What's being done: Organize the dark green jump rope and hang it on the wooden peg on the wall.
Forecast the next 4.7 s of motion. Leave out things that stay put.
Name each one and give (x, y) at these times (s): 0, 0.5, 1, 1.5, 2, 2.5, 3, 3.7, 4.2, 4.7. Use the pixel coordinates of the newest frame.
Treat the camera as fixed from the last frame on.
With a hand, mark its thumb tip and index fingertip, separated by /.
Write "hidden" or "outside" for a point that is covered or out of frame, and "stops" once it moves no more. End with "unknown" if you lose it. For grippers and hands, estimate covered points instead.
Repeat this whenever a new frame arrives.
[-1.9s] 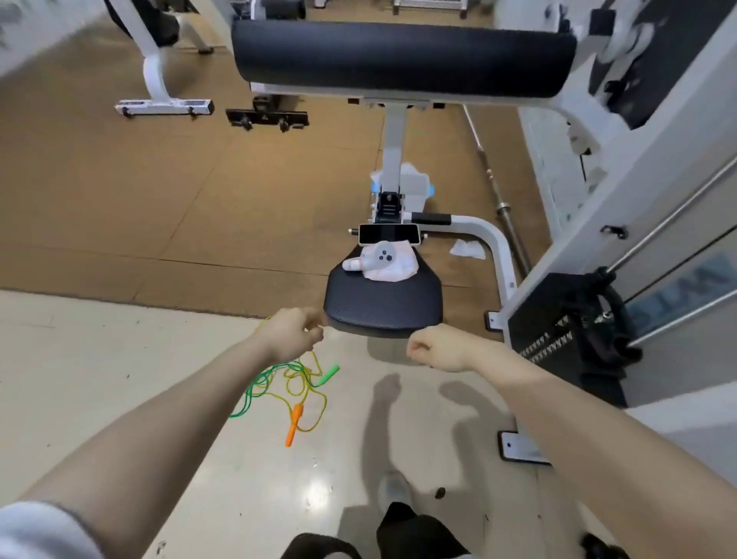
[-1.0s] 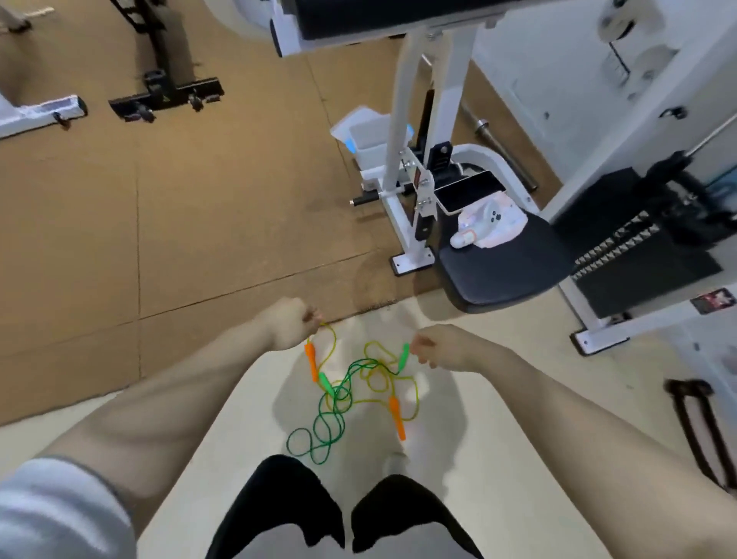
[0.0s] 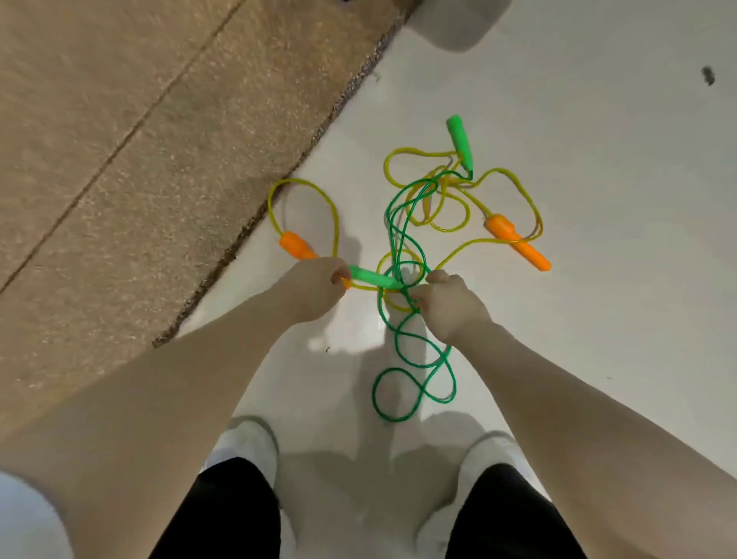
green jump rope: (405, 282) (412, 280) (422, 302) (424, 302) (419, 300) (424, 306) (408, 311) (398, 268) (390, 286) (358, 276)
left hand: (338, 279)/(346, 274) (392, 291)/(410, 270) (351, 224)/(343, 228) (360, 245)/(371, 260) (322, 187)/(300, 161) (359, 219)/(382, 257) (341, 178)/(321, 159) (388, 184)/(402, 134) (396, 236)/(435, 288) (339, 200)/(330, 173)
right hand: (426, 299)/(412, 286) (392, 285)/(390, 287) (406, 306)/(421, 316) (412, 239)/(410, 241) (411, 289)/(423, 300) (403, 223)/(403, 237) (389, 325)/(377, 329) (403, 267)/(402, 285) (408, 236)/(435, 252) (389, 348)/(365, 344)

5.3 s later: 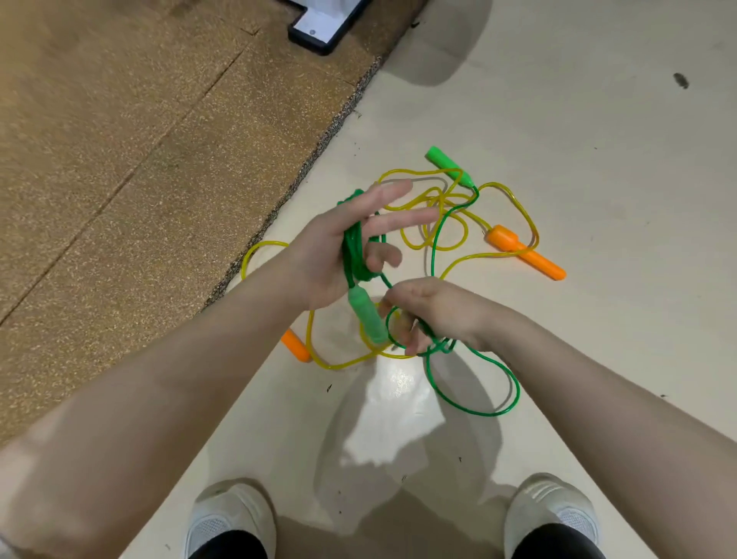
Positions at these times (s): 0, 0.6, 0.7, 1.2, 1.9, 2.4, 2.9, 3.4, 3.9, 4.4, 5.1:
green jump rope: (368, 271) (379, 297) (374, 303) (337, 257) (372, 257) (355, 291) (332, 261) (360, 239) (345, 294) (311, 252) (375, 270)
left hand: (391, 191)/(418, 191) (414, 223)/(437, 302) (418, 288)/(427, 313) (343, 207)/(368, 201) (394, 184)/(447, 214) (365, 222)/(395, 285) (333, 192)/(344, 211) (342, 147)/(429, 218) (362, 219)/(403, 317) (319, 182)/(332, 207) (394, 221)/(433, 258)
right hand: (388, 297)/(380, 315) (396, 261)/(404, 260) (390, 270)/(398, 266) (395, 284)/(388, 309) (387, 264)/(378, 270) (382, 194)/(392, 205) (361, 345)/(338, 326) (381, 266)/(378, 287) (390, 216)/(398, 234) (374, 360)/(385, 378) (383, 285)/(386, 304)

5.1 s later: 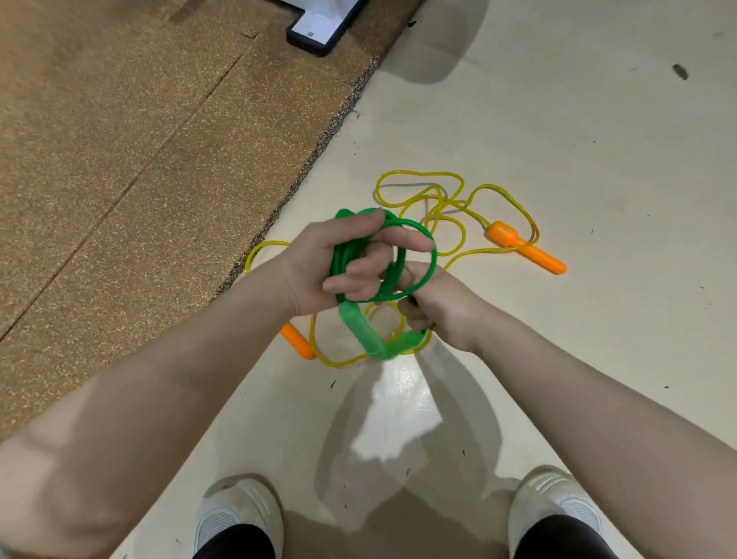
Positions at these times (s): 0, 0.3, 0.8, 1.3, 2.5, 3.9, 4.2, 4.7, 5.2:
green jump rope: (374, 265) (362, 257) (380, 261) (371, 222) (363, 232) (395, 242) (404, 239) (433, 221) (608, 116)
left hand: (391, 215)/(430, 251) (367, 220)/(365, 243) (400, 237)/(394, 265) (357, 187)/(354, 203) (350, 204)/(370, 203) (386, 208)/(408, 217) (396, 206)/(415, 212) (441, 188)/(428, 201) (614, 90)/(614, 81)
right hand: (384, 281)/(386, 298) (393, 253)/(377, 269) (390, 264)/(388, 257) (405, 220)/(402, 244) (382, 212)/(392, 196) (442, 181)/(382, 200) (431, 190)/(409, 236) (498, 144)/(417, 184) (591, 138)/(601, 78)

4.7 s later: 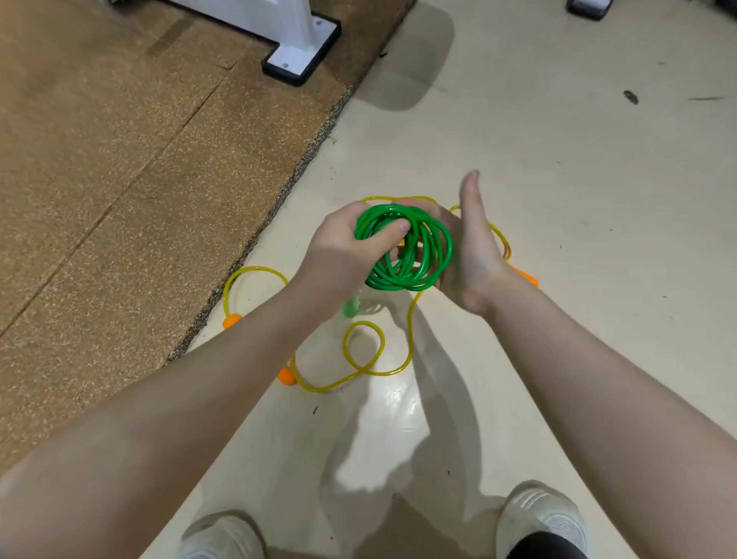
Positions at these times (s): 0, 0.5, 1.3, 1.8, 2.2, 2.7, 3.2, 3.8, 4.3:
green jump rope: (403, 248) (611, 116) hidden hidden hidden hidden hidden hidden hidden
left hand: (408, 218)/(397, 230) (558, 128)/(557, 121) unknown
right hand: (460, 174)/(387, 212) (541, 171)/(547, 116) unknown

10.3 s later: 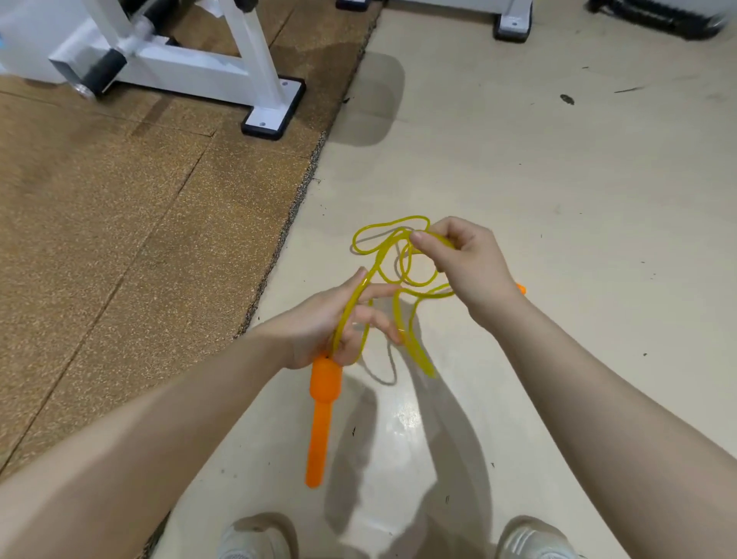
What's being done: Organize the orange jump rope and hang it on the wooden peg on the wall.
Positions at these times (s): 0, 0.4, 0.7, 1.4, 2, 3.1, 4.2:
yellow jump rope with orange handles: (386, 282) (386, 295) (373, 280) (379, 298) (349, 287) (370, 302) (333, 261)
left hand: (369, 266)/(405, 286) (390, 335)/(443, 318) (348, 249)/(370, 211) (402, 242)/(449, 304) (362, 248)/(381, 260) (399, 272)/(451, 296) (330, 205)/(346, 184)
right hand: (410, 234)/(424, 250) (405, 271)/(435, 297) (378, 298)/(377, 330) (395, 254)/(410, 267) (365, 272)/(363, 278) (380, 284)/(393, 294) (387, 360)/(393, 361)

